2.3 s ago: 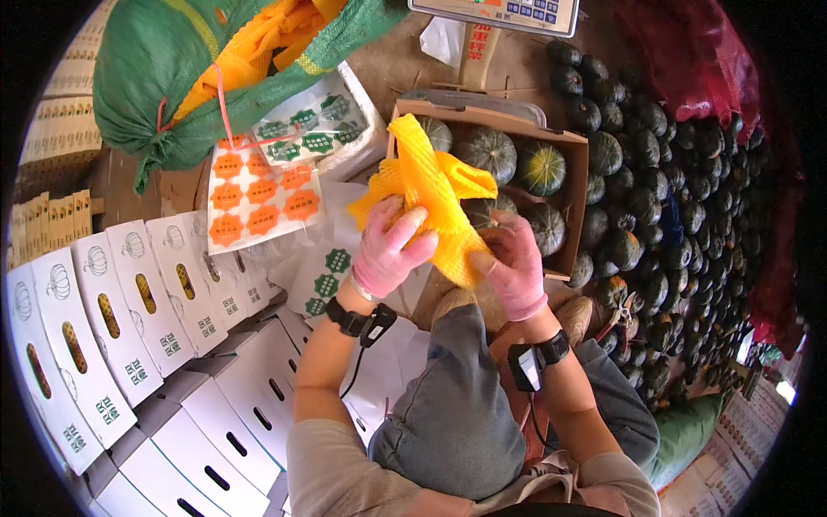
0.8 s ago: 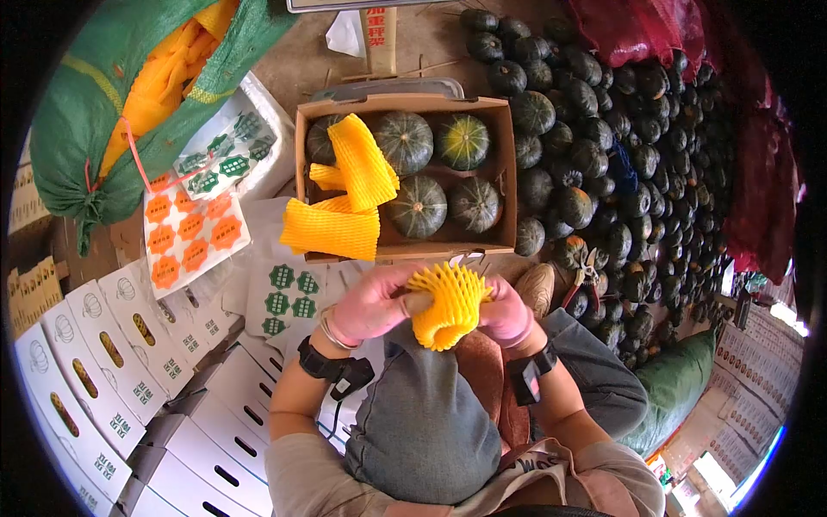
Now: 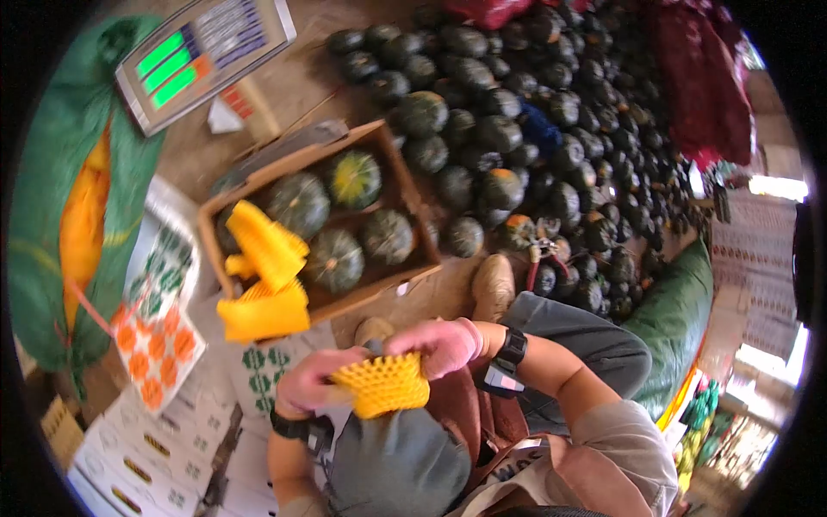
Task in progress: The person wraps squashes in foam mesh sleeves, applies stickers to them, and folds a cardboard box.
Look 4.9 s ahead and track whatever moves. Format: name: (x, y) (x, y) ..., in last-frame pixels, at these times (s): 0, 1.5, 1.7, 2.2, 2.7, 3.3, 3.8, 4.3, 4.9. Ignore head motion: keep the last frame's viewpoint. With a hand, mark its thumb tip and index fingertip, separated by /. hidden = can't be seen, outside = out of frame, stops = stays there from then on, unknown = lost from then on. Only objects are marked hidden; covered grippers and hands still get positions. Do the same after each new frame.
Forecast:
yellow foam mesh sleeve: (384, 385) hidden hidden hidden hidden (339, 268) (360, 267) hidden hidden
dark blue cloth: (540, 129) (390, 242) (385, 240) (418, 189) (369, 226) (507, 231) (410, 245) (435, 232) (436, 228)
left hand: (357, 394)/(371, 374) (359, 306)/(358, 308) (362, 306)/(361, 305) (362, 304)/(362, 303) (362, 300)/(358, 305) (402, 256)/(380, 237) (375, 233)/(362, 215) (367, 234)/(355, 224) (373, 236)/(368, 218)
right hand: (421, 381)/(392, 372) (414, 267)/(409, 247) (402, 269)/(392, 250) (427, 169)/(407, 153) (381, 260)/(357, 252) (515, 238)/(523, 218) (424, 264)/(422, 262) (362, 271)/(356, 264) (365, 278)/(363, 275)

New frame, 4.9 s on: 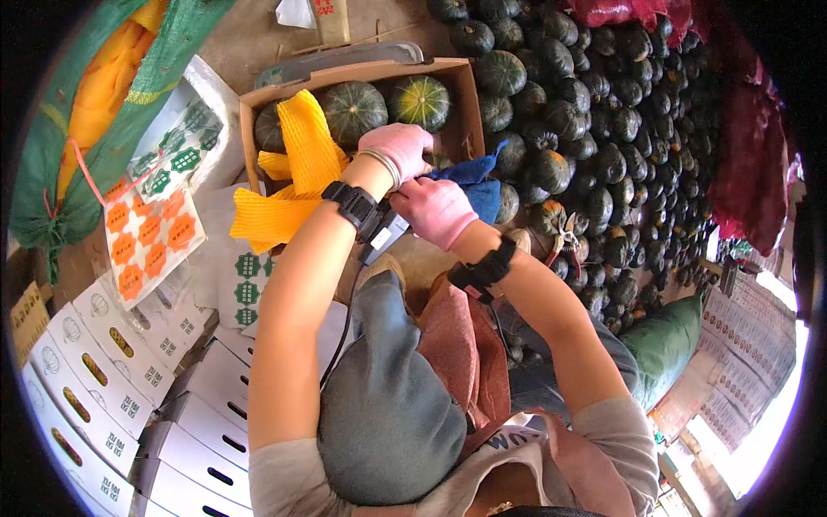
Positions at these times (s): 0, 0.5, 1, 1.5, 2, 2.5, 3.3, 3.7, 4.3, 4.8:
yellow foam mesh sleeve: hidden (409, 186) (399, 281) (382, 294) (437, 124) (449, 183) (447, 184) (446, 184) (445, 180) (453, 178)
dark blue cloth: (474, 186) (597, 161) (609, 118) stops
yellow-green striped squash: (420, 103) (420, 103) (420, 103) (420, 103) (420, 103) (454, 166) (443, 192) (443, 191) (445, 185) (456, 181)
left hand: (425, 169)/(424, 150) (437, 170)/(421, 140) (366, 295)/(379, 222) (360, 314)/(377, 262) (421, 98)/(414, 94) (428, 160)/(425, 153) (409, 142)/(404, 131) (427, 223)/(437, 154) (425, 212)/(439, 145) (408, 180)/(409, 153)
right hand: (404, 208)/(402, 205) (657, 151)/(664, 116) (425, 332)/(401, 238) (424, 299)/(419, 277) (471, 127)/(462, 128) (484, 177)/(486, 159) (493, 170)/(503, 165) (474, 218)/(473, 167) (484, 207)/(477, 153) (454, 217)/(501, 140)

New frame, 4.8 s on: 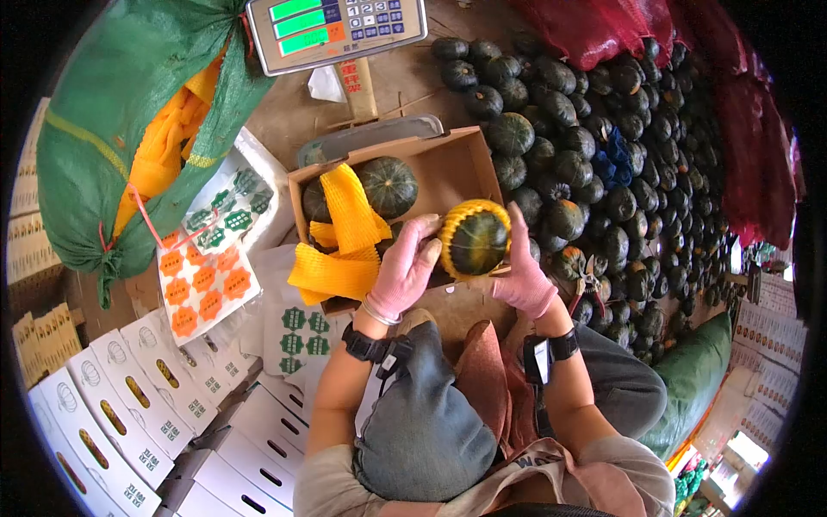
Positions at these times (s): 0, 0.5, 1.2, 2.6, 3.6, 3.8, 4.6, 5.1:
yellow foam mesh sleeve: (474, 238) (439, 158) (449, 174) stops
yellow foam mesh sleeve: (350, 208) (348, 205) (355, 203) (429, 300) (471, 250) (455, 191) (464, 178) (459, 180)
yellow-green striped squash: (477, 240) (441, 162) (451, 177) stops
dark green squash: (462, 241) (462, 241) (462, 241) (462, 241) (457, 198) (455, 190) (464, 183) (460, 180)
left hand: (437, 242)/(437, 220) (369, 248)/(353, 215) (364, 229)/(355, 219) (421, 322)/(431, 287) (459, 214)/(456, 204) (437, 168)/(432, 156) (449, 195)/(451, 156) (453, 221)/(447, 149)
right hand: (477, 271)/(512, 200) (432, 193)/(434, 138) (386, 261)/(398, 209) (442, 285)/(438, 276) (485, 237)/(484, 223) (480, 174)/(480, 163) (495, 191)/(488, 164) (498, 186)/(494, 156)

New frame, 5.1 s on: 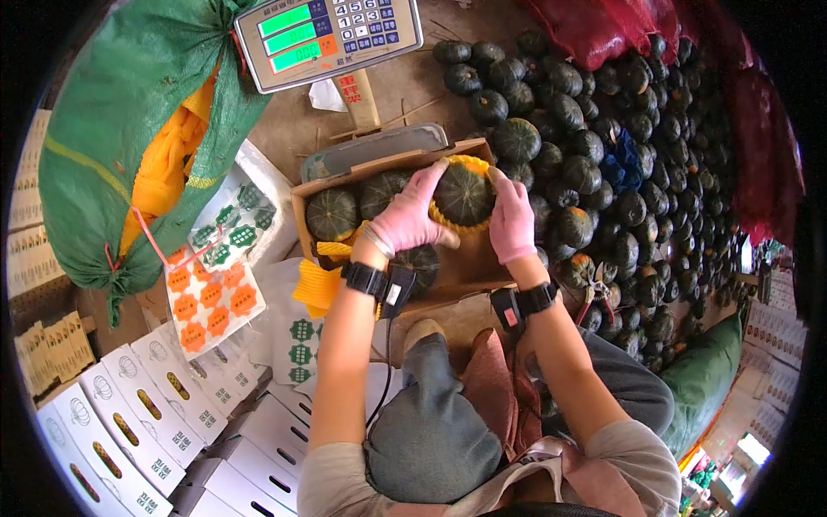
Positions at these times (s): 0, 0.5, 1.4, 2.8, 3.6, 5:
yellow foam mesh sleeve: (463, 194) (475, 257) (477, 236) stops
yellow foam mesh sleeve: (318, 286) (318, 286) (318, 286) (487, 370) outside (426, 294)
yellow foam mesh sleeve: (335, 249) (335, 249) (380, 238) (513, 261) (508, 288) (508, 288)
yellow foam mesh sleeve: hidden hidden hidden (504, 347) (478, 331) (478, 331)
dark green squash: (463, 194) (474, 253) (477, 237) stops
left hand: (456, 236)/(449, 162) (461, 280)/(459, 218) (390, 266)/(373, 246) (471, 379)/(482, 325) outside (410, 301)/(404, 292)
right hand: (503, 199)/(497, 168) (502, 274)/(504, 219) (427, 268)/(437, 262) (510, 356)/(511, 341) outside (452, 278)/(450, 273)

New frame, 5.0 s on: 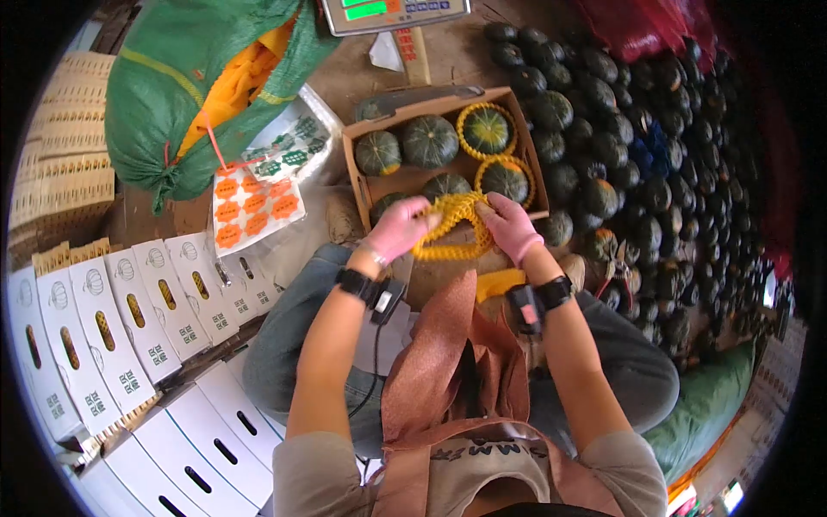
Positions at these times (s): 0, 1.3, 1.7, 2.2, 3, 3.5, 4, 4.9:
yellow foam mesh sleeve: (454, 226) (509, 185) (500, 189) (450, 202) stops
yellow foam mesh sleeve: (532, 250) (532, 250) (532, 250) (532, 250) (532, 250) (529, 250) (491, 295) (403, 308)
dark green squash: (446, 193) (509, 187) (500, 189) (453, 193) (448, 198) stops
dark green squash: (388, 209) (388, 209) (388, 209) (388, 209) (409, 210) (468, 195) (495, 220) (495, 220)
left hand: (437, 221)/(433, 216) (464, 157)/(463, 147) (476, 179)/(474, 168) (428, 233)/(420, 163) (422, 228)/(405, 180) (464, 221)/(473, 176) (516, 331)/(496, 293) (386, 356)/(371, 350)
right hand: (478, 206)/(477, 205) (549, 159)/(558, 154) (538, 183)/(538, 173) (478, 180)/(471, 197) (491, 208)/(505, 180) (538, 277)/(544, 268) (527, 300)/(506, 294) (401, 321)/(404, 297)

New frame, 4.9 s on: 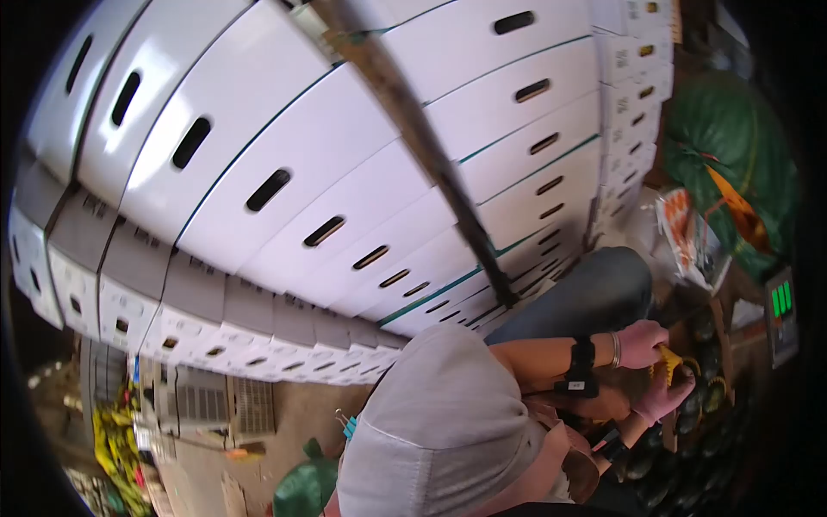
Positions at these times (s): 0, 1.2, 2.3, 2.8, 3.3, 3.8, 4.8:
yellow foam mesh sleeve: (668, 363) (646, 416) (679, 405) (684, 374) (688, 376) (679, 335) (667, 345)
dark green squash: (708, 407) (708, 407) hidden (689, 375) (697, 375) (689, 337) (673, 344)
left hand: (658, 358)/(661, 347) (660, 406)/(671, 404) (700, 397)/(701, 394) (701, 352)/(699, 353) (701, 359)/(706, 352) (689, 328)/(701, 342) (666, 334)/(684, 354)
right hand: (667, 364)/(681, 363) (654, 422)/(666, 410) (683, 429)/(681, 423) (702, 389)/(701, 391) (694, 394)/(701, 395) (670, 354)/(673, 347) (668, 422)/(668, 414)

